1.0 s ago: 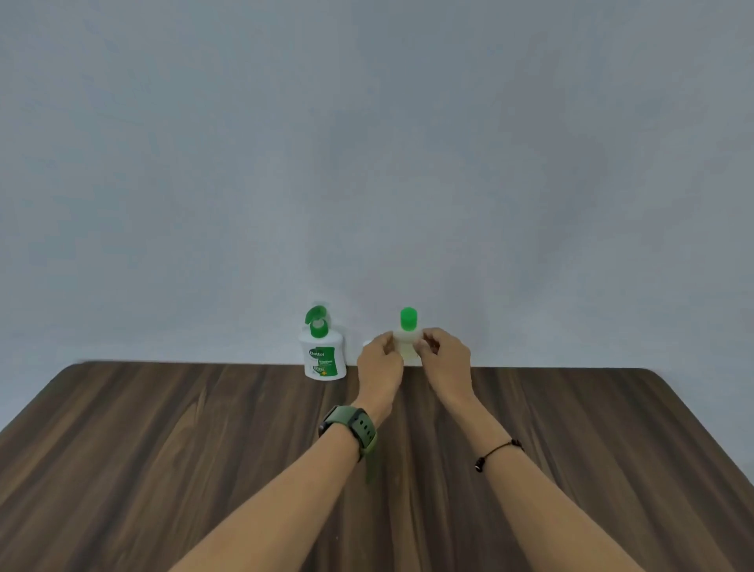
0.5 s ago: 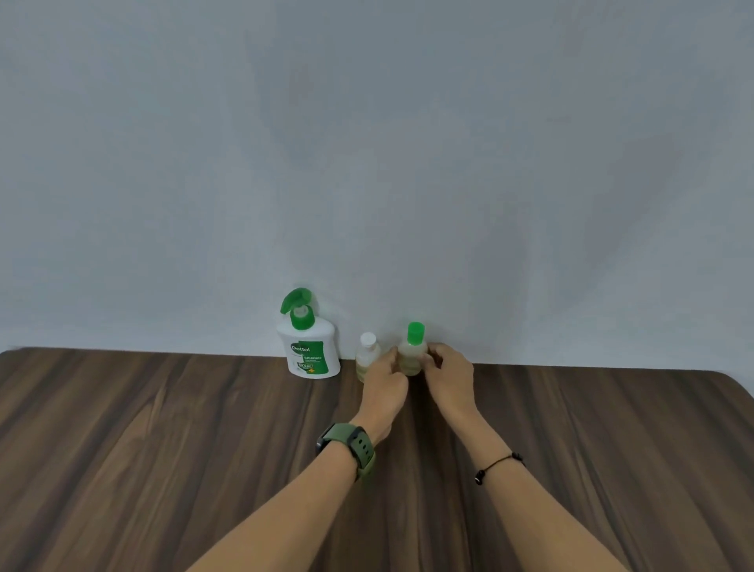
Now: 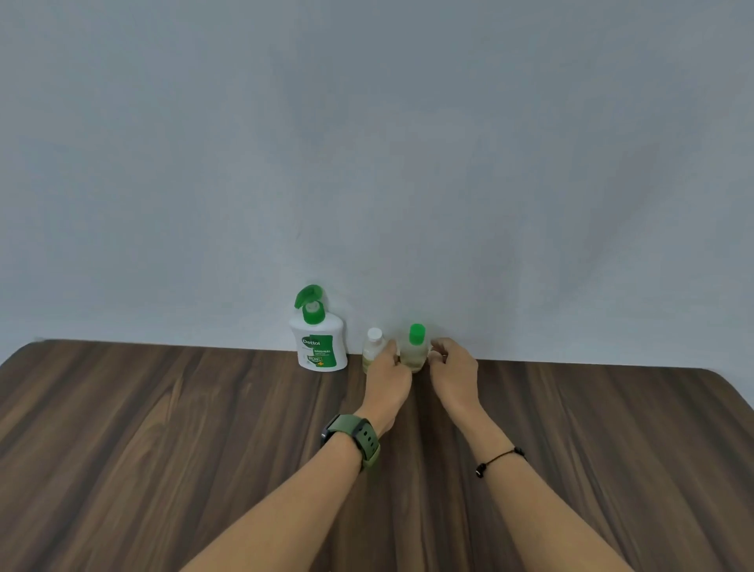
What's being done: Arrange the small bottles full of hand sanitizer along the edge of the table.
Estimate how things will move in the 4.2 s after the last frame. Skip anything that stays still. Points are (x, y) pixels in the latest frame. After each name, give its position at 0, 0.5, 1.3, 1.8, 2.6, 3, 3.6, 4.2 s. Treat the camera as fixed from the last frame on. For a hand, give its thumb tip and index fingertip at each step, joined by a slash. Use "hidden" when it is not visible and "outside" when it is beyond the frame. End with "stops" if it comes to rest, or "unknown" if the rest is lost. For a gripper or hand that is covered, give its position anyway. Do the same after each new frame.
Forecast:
small sanitizer bottle with white pump: hidden hidden outside outside outside outside (500, 386) (452, 357)
left hand: (402, 370)/(421, 353) (367, 348)/(368, 305) outside outside outside outside (478, 408)/(493, 367) (445, 384)/(462, 348)
right hand: (437, 354)/(431, 343) (462, 327)/(451, 301) outside outside outside outside (498, 392)/(498, 370) (447, 365)/(452, 362)

